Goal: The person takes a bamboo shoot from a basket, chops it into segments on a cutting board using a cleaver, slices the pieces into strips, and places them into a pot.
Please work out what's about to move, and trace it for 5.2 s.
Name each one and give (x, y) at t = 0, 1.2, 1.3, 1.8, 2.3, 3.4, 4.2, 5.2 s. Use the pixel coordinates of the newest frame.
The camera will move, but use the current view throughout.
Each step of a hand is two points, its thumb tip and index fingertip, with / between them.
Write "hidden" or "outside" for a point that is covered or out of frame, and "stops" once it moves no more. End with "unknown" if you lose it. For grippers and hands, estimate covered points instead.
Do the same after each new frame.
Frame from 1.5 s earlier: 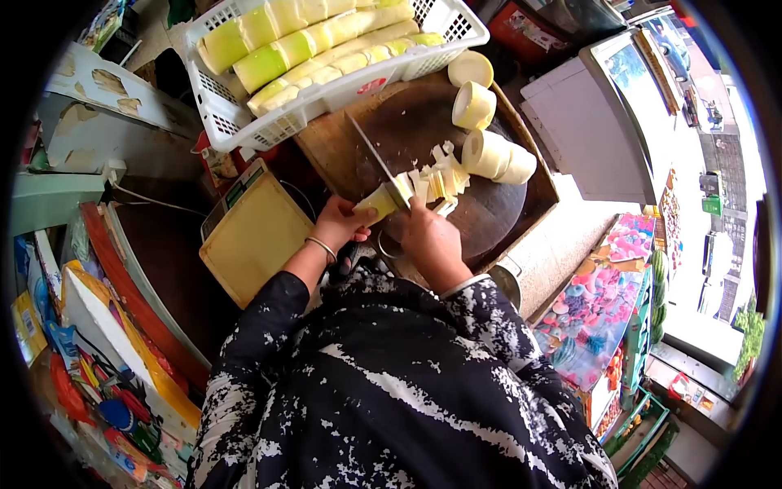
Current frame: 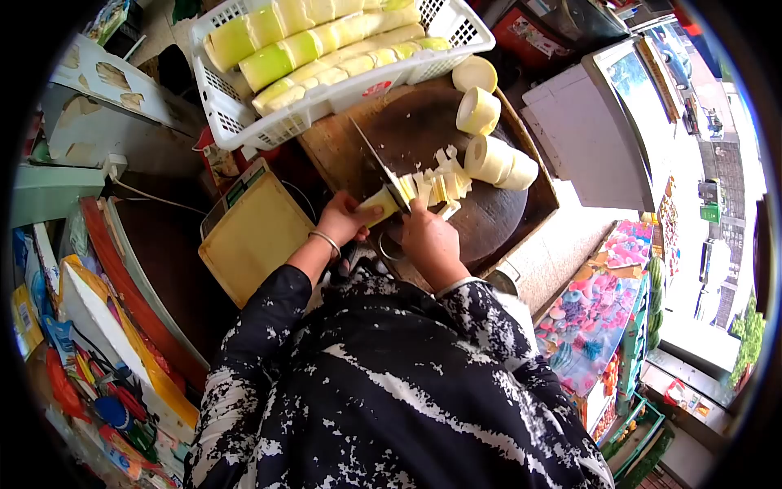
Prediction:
steel cleaver: (382, 167) (381, 167) (385, 168) (383, 169) (417, 161) (391, 160) (382, 166) (379, 167)
pale bamboo shoot slab: (382, 203) (379, 204) (380, 204) (377, 204) (394, 188) (394, 183) (393, 183) (387, 187)
left hand: (382, 204)/(356, 206) (385, 199)/(358, 202) (384, 199)/(358, 202) (385, 199)/(357, 204) (393, 186)/(372, 182) (398, 186)/(378, 180) (393, 183)/(382, 175) (387, 189)/(370, 186)
right hand: (405, 214)/(415, 211) (408, 216)/(415, 216) (408, 216)/(416, 216) (408, 217)/(417, 217) (429, 217)/(439, 210) (423, 216)/(426, 211) (412, 215)/(418, 210) (411, 223)/(416, 216)

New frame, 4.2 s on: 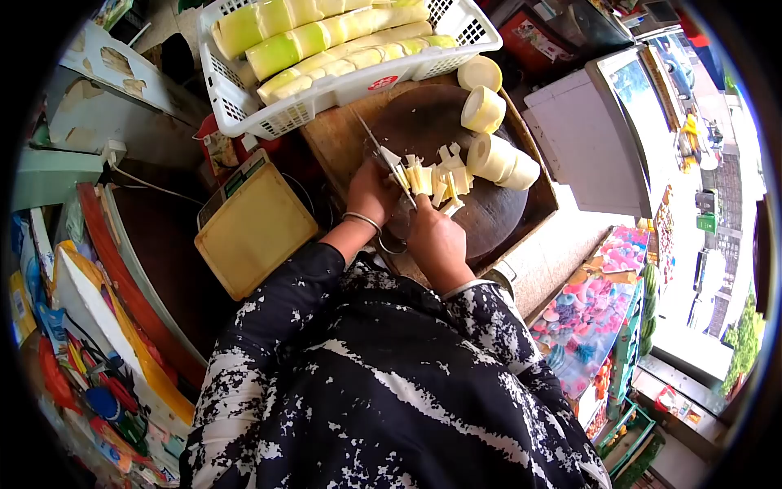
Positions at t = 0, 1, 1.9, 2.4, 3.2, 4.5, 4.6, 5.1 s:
steel cleaver: (386, 160) (383, 161) (379, 162) (376, 162) (378, 163) (382, 164) (417, 154) (454, 174)
pale bamboo shoot slab: (396, 177) (390, 181) (382, 184) (381, 186) (381, 186) (392, 188) (392, 188) hidden
left hand: (397, 177)/(385, 170) (390, 184)/(373, 180) (383, 186)/(371, 181) (382, 184)/(369, 180) (381, 189)/(367, 180) (378, 188)/(368, 180) (383, 186)/(373, 179) (426, 202)/(410, 140)
right hand: (414, 211)/(421, 206) (413, 218)/(419, 211) (408, 215)/(413, 208) (404, 215)/(410, 212) (405, 217)/(412, 215) (408, 216)/(419, 215) (434, 217)/(443, 216) (478, 231)/(480, 230)

